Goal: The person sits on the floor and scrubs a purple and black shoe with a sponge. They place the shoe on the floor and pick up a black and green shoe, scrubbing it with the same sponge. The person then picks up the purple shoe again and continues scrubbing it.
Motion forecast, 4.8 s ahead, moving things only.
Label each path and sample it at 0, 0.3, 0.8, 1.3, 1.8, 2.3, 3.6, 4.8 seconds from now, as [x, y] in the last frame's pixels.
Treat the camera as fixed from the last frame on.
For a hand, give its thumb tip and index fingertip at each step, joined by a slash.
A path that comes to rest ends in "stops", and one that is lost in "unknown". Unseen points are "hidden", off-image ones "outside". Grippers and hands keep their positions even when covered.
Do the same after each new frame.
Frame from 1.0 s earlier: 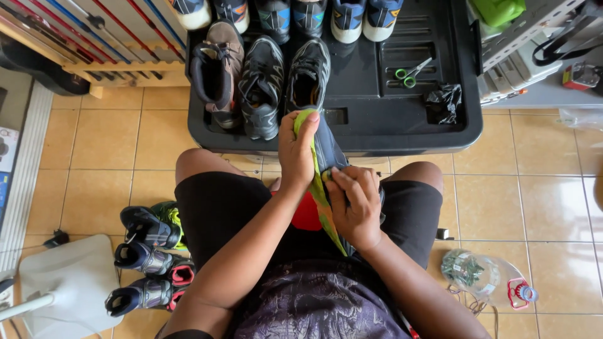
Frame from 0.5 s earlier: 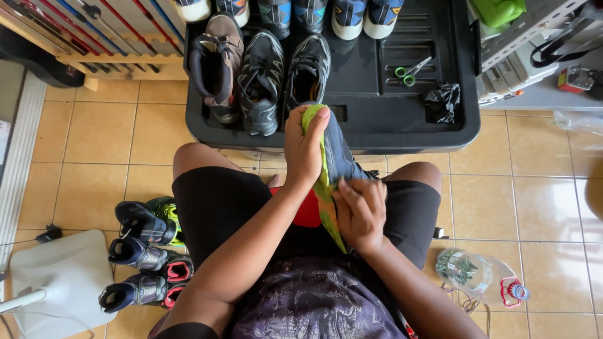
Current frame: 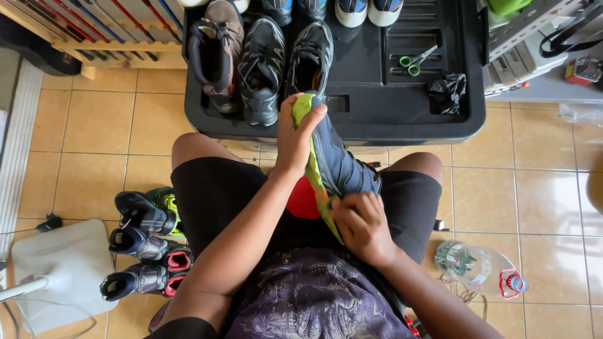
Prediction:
dark shoe with lime green sole: [334, 165] [343, 166] [343, 163] [343, 163] [361, 147] [357, 126] [289, 168] [291, 164]
yellow and green sponge: [333, 202] [344, 215] [347, 229] [340, 212] [348, 196] [347, 194] [306, 224] [300, 228]
left hand: [329, 102]/[311, 94] [337, 101]/[316, 93] [336, 93]/[319, 93] [334, 114]/[307, 95] [368, 171]/[345, 147] [366, 160]/[321, 143] [289, 159]/[277, 181] [263, 145]/[290, 136]
right hand: [333, 210]/[335, 206] [347, 219]/[346, 217] [350, 234]/[346, 233] [342, 219]/[344, 213] [351, 205]/[352, 195] [351, 211]/[352, 196] [318, 232]/[310, 219] [313, 236]/[305, 230]

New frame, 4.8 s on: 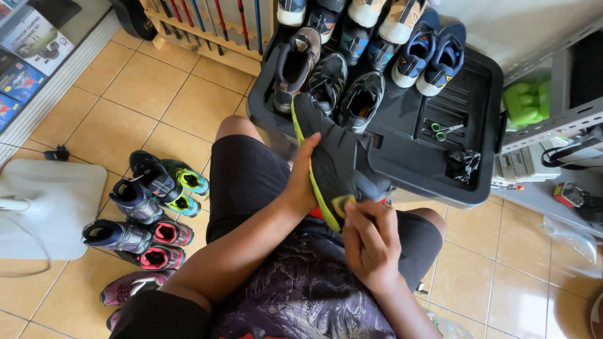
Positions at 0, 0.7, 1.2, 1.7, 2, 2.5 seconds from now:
dark shoe with lime green sole: [335, 162] [339, 149] [335, 156] [342, 162] [339, 173] [362, 189]
yellow and green sponge: [343, 204] [347, 177] [348, 214] [358, 208] [365, 208] [384, 196]
left hand: [320, 137]/[343, 139] [352, 152]/[324, 159] [309, 124]/[338, 124] [321, 132]/[352, 135] [321, 136]/[349, 145] [357, 230]/[353, 155]
right hand: [350, 216]/[347, 207] [349, 188]/[347, 179] [357, 218]/[355, 215] [365, 214]/[368, 212] [362, 204]/[370, 191] [382, 191]/[397, 179]

